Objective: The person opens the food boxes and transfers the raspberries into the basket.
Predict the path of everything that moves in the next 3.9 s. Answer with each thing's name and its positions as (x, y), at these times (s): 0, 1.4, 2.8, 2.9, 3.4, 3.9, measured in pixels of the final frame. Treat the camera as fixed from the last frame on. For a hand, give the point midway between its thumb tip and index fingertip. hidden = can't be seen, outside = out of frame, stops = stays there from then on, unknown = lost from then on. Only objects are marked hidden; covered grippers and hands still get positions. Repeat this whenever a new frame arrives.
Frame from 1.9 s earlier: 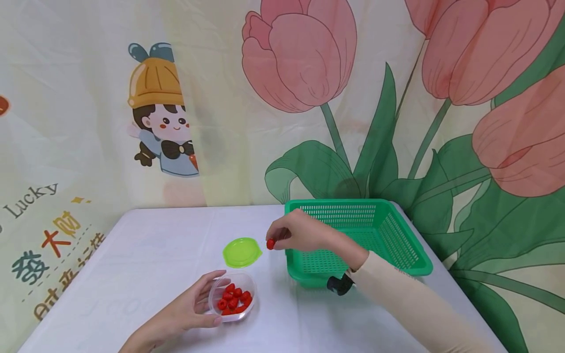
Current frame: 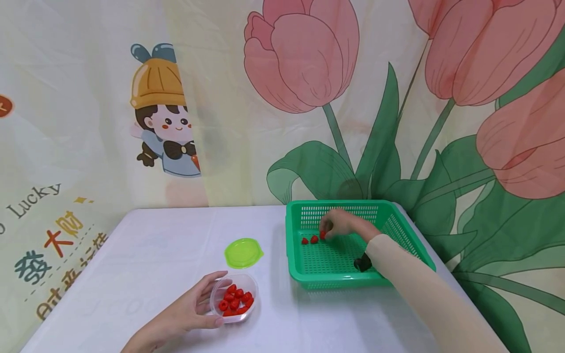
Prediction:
right hand: (308, 234) (310, 236) (258, 260) (254, 264) (233, 282) (225, 293)

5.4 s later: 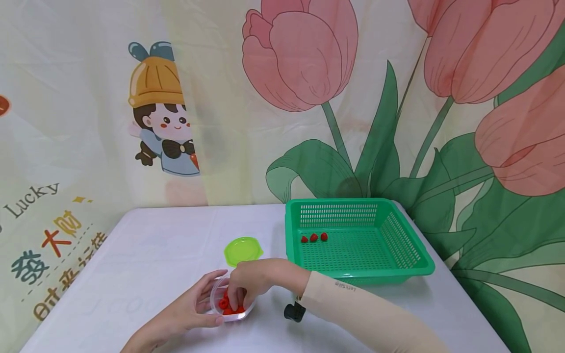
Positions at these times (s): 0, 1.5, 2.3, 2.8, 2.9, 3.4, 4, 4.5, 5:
red raspberry: hidden (260, 265) (314, 215) (327, 222) (328, 224) (332, 231) (333, 236) stops
right hand: (227, 306) (246, 264) (300, 215) (312, 222) (313, 223) (316, 229) (318, 234) (320, 235) (311, 227)

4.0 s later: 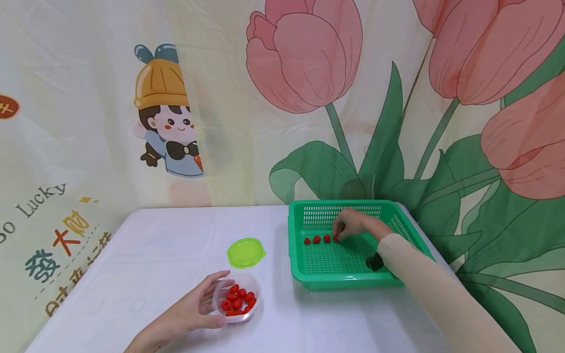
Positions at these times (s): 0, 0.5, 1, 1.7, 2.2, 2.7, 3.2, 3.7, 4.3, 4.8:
right hand: (321, 235) (323, 236) (314, 228) (268, 258) (243, 277) (224, 296) (220, 305) stops

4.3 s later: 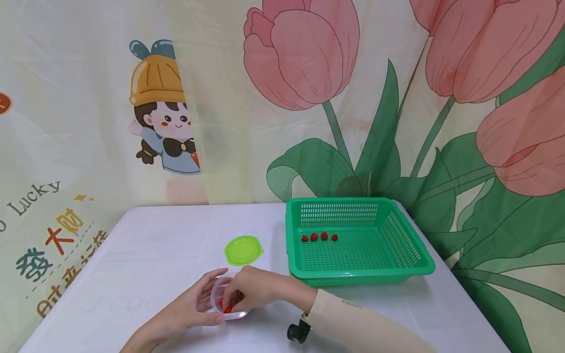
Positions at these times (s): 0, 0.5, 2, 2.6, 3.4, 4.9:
red raspberry: hidden (230, 306) (318, 214) (334, 221) (342, 235) (343, 238)
right hand: (215, 308) (218, 304) (304, 214) (320, 220) (327, 232) (295, 229)

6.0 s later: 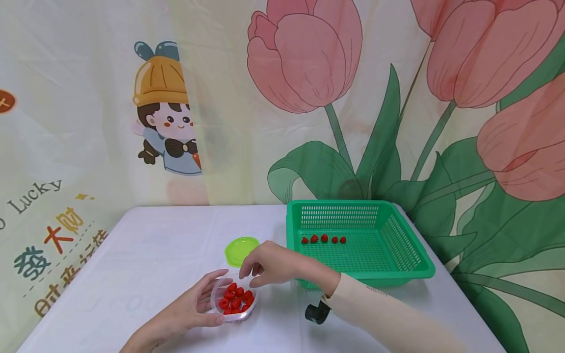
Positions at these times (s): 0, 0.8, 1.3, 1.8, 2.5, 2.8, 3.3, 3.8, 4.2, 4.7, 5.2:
red raspberry: hidden hidden hidden hidden hidden hidden (236, 305) (242, 289) (269, 264) (306, 238) (334, 218)
right hand: (233, 280) (225, 290) (222, 296) (222, 300) (223, 303) (223, 303) (223, 302) (231, 287) (255, 264) (291, 239) (319, 217)

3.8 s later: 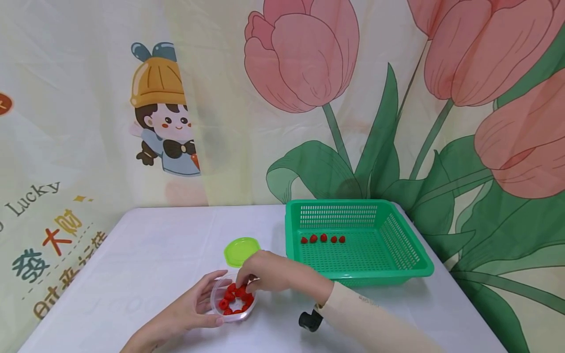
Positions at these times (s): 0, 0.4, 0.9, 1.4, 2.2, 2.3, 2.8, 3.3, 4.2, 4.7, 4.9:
red raspberry: (241, 289) (268, 264) (305, 237) (333, 217) (349, 228) (348, 230) (350, 236) stops
right hand: (230, 288) (254, 264) (290, 239) (317, 217) (332, 226) (332, 228) (333, 234) (334, 235) (305, 222) (277, 241) (265, 250)

